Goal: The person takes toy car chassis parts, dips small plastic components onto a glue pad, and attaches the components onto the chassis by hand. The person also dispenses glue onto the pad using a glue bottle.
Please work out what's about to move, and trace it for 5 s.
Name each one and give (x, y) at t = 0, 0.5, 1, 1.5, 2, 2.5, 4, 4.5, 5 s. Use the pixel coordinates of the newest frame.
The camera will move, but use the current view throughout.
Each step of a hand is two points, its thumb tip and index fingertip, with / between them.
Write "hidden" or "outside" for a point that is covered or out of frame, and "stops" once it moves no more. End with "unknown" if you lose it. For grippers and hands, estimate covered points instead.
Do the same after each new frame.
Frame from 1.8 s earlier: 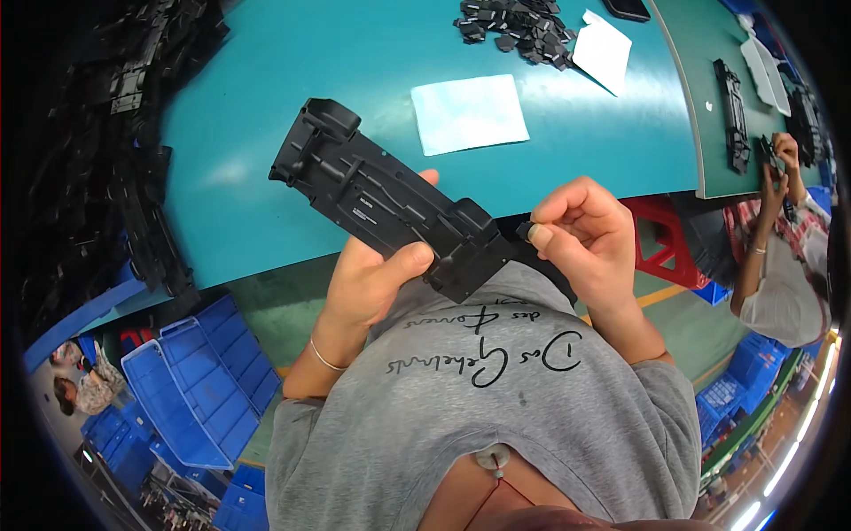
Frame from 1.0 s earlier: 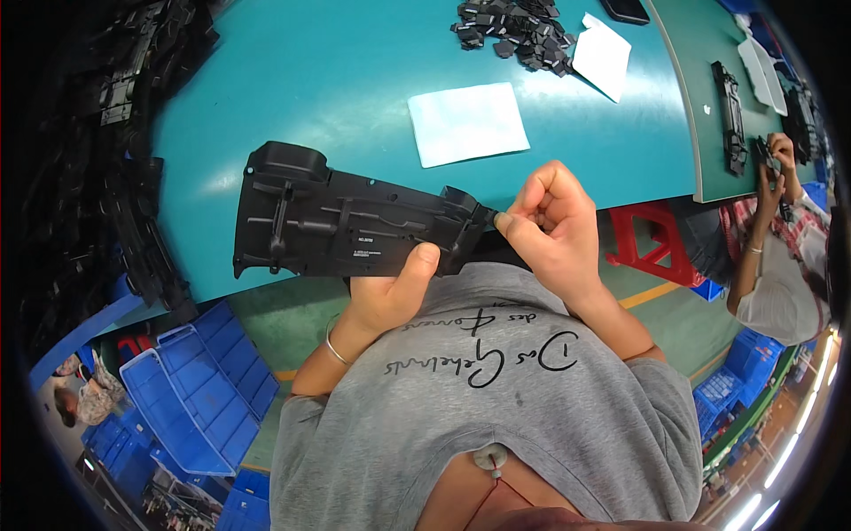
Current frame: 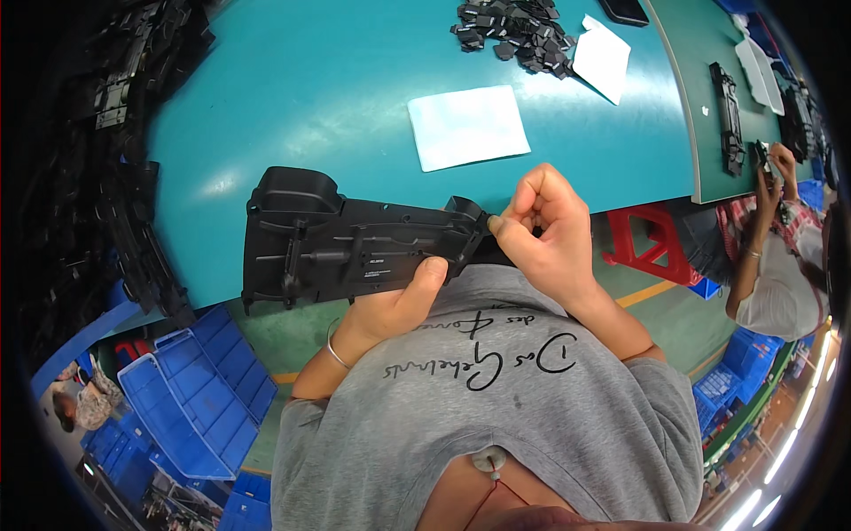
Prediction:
black toy car chassis: (364, 246) (369, 258) (372, 263) (380, 275) (385, 280) (362, 238) (381, 286) (362, 252) (375, 271)
left hand: (439, 262)/(454, 241) (447, 268)/(454, 223) (451, 268)/(455, 208) (461, 272)/(466, 221) (458, 271)/(464, 226) (432, 265)/(439, 243) (462, 277)/(463, 225) (439, 265)/(449, 241) (456, 278)/(463, 230)
right hand: (497, 218)/(526, 214) (499, 221)/(524, 213) (501, 219)/(524, 212) (500, 220)/(522, 212) (500, 222)/(523, 215) (508, 226)/(533, 218) (500, 222)/(524, 218) (514, 218)/(522, 215) (498, 225)/(511, 242)

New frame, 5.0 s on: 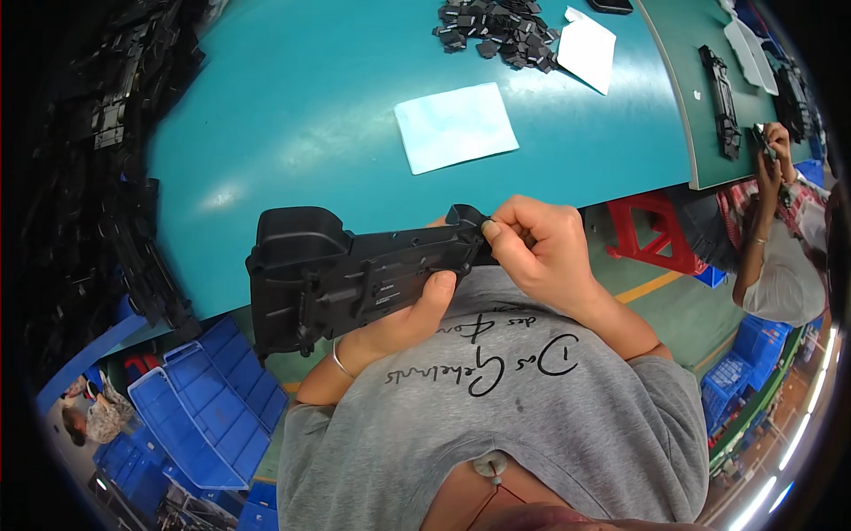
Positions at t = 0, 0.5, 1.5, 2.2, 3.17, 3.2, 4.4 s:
black toy car chassis: (370, 275) (375, 282) (319, 210) (325, 205) (392, 184) stops
small black plastic component: hidden hidden hidden (549, 57) (494, 126) stops
left hand: (451, 278)/(455, 230) (457, 278)/(468, 233) (328, 230)/(326, 178) (342, 231)/(334, 178) (438, 233)/(439, 171) (438, 232)/(437, 169) (445, 233)/(431, 159)
right hand: (491, 224)/(505, 240) (489, 227)/(502, 240) (534, 84)/(536, 69) (557, 51)/(542, 45) (513, 126)/(510, 116) stops

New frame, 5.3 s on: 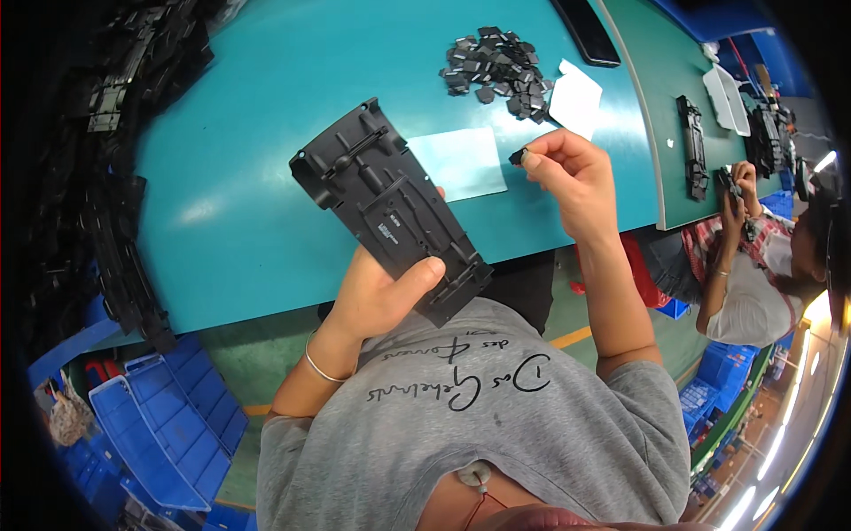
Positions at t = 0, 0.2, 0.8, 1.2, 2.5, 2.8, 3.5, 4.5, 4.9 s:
black toy car chassis: (392, 214) (391, 214) (386, 213) (377, 210) (358, 236) (365, 243) (367, 256) (374, 221) (379, 225)
small black plastic component: (517, 157) (521, 156) (522, 165) (536, 183) (474, 289) (477, 289) (473, 285) hidden hidden
left hand: (434, 265)/(430, 196) (433, 264)/(427, 195) (430, 259)/(437, 216) (422, 247)/(429, 235) (434, 261)/(445, 233) (445, 271)/(462, 262) (457, 281)/(467, 248) (446, 260)/(464, 240) (451, 270)/(473, 258)
right hand: (527, 159)/(527, 156) (529, 153)/(527, 144) (535, 168)/(527, 157) (541, 187)/(545, 171) (484, 282)/(513, 260) (485, 282)/(515, 262) (488, 281)/(510, 263) (483, 282)/(498, 260) (482, 283)/(496, 261)

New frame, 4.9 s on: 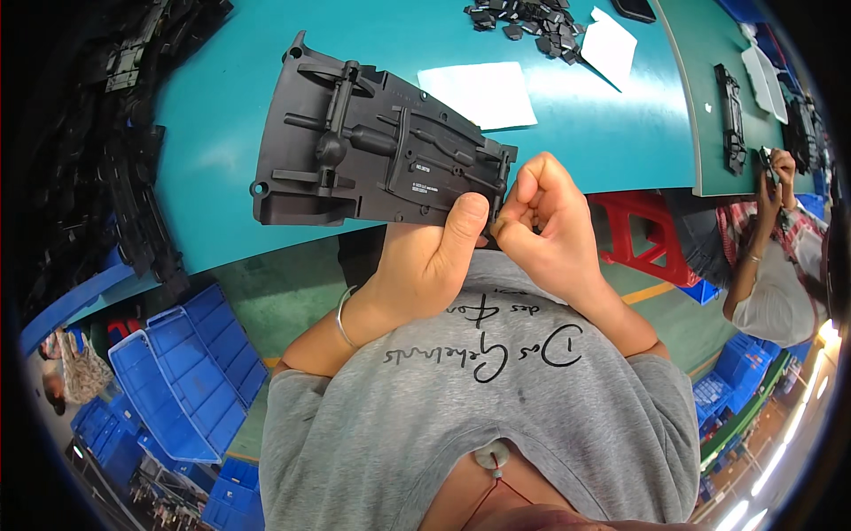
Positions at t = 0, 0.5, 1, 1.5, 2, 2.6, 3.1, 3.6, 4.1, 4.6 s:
black toy car chassis: (396, 149) (366, 146) (382, 146) (478, 100) (530, 51) (660, 66) (711, 96) (708, 86) stops
black toy car chassis: (146, 226) (146, 226) (146, 226) (146, 226) (146, 226) (146, 226) (146, 226) (129, 191) (187, 86) (234, 47)
left hand: (471, 197)/(498, 191) (447, 175)/(487, 187) (463, 171)/(497, 187) (517, 134)/(521, 99) (580, 112)/(586, 133) (678, 118)/(652, 95) (179, 170)/(149, 166) (174, 206)/(137, 216) (273, 106)/(211, 89) (153, 161)/(241, 48)
right hand: (508, 223)/(523, 199) (504, 211)/(523, 187) (500, 207)/(521, 187) (565, 164)/(548, 150) (590, 181)/(590, 191) (683, 147)/(678, 132) (726, 150)/(727, 147) (709, 109)/(713, 102) (653, 111)/(657, 97) (579, 58)/(585, 45)

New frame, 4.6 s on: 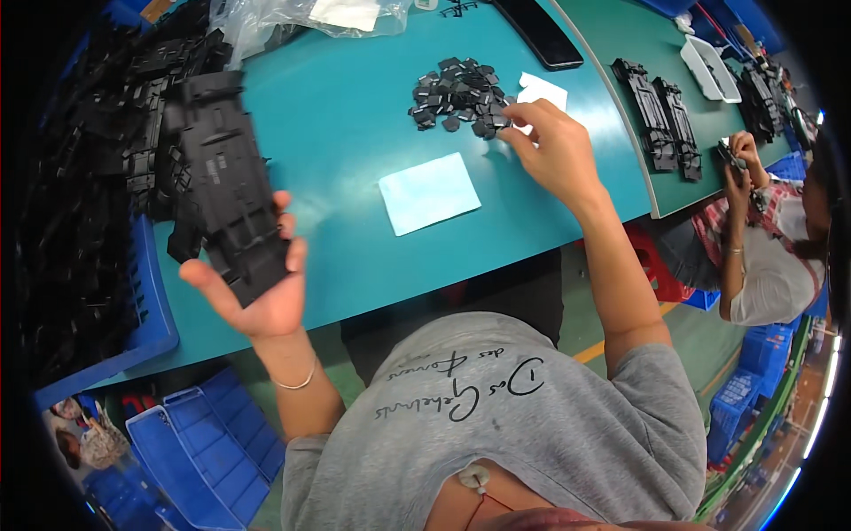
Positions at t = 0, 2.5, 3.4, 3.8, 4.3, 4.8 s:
black toy car chassis: (229, 186) (324, 141) (323, 141) (324, 144) (320, 129) (298, 129)
small white glue bottle: (425, 3) (527, 169) (523, 173) (522, 176) (553, 151) (465, 1)
left hand: (182, 272)/(233, 179) (302, 145)/(360, 123) (302, 145)/(360, 123) (303, 147)/(361, 125) (307, 148)/(355, 125) (300, 151)/(337, 126)
right hand: (509, 130)/(512, 116) (567, 172)/(538, 155) (564, 180)/(537, 162) (560, 185)/(538, 166) (570, 166)/(549, 144) (466, 17)/outside

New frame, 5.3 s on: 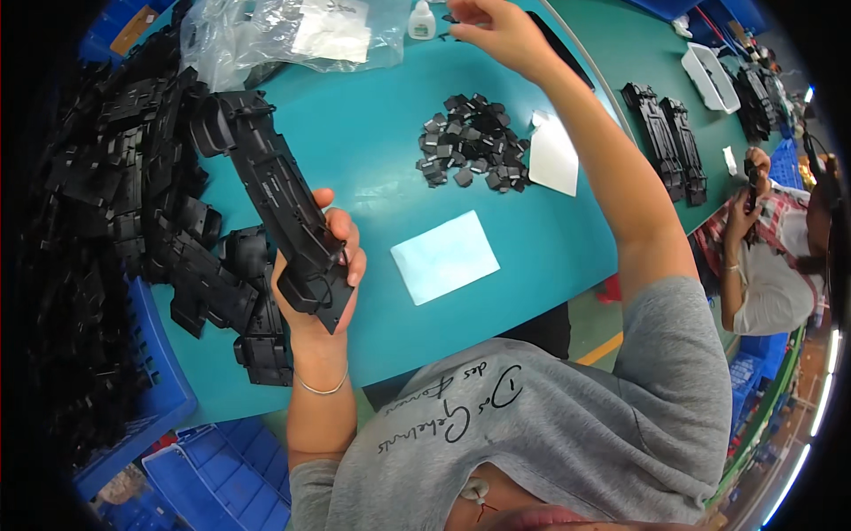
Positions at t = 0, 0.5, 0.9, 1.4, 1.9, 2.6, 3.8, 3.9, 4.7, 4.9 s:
black toy car chassis: (277, 202) (290, 201) (282, 202) (304, 208) (352, 219) (375, 222) (344, 227) (340, 231) (324, 371) (351, 375)
small black plastic component: hidden hidden (499, 125) (519, 146) (478, 249) (481, 247) (510, 236) (510, 234) (510, 201) (464, 226)
left hand: (294, 228)/(329, 190) (295, 232)/(334, 192) (290, 233)/(329, 190) (308, 239)/(349, 204) (344, 222)/(385, 217) (364, 225)/(400, 221) (357, 244)/(363, 205) (359, 251)/(365, 210) (328, 367)/(355, 356) (336, 358)/(345, 364)
right hand: (454, 33)/(455, 5) (512, 128)/(508, 125) (513, 129)/(508, 123) (526, 137)/(516, 137) (493, 240)/(488, 239) (503, 242)/(494, 238) (518, 232)/(516, 224) (518, 233)/(517, 225) (518, 200)/(515, 202) (474, 222)/(471, 227)

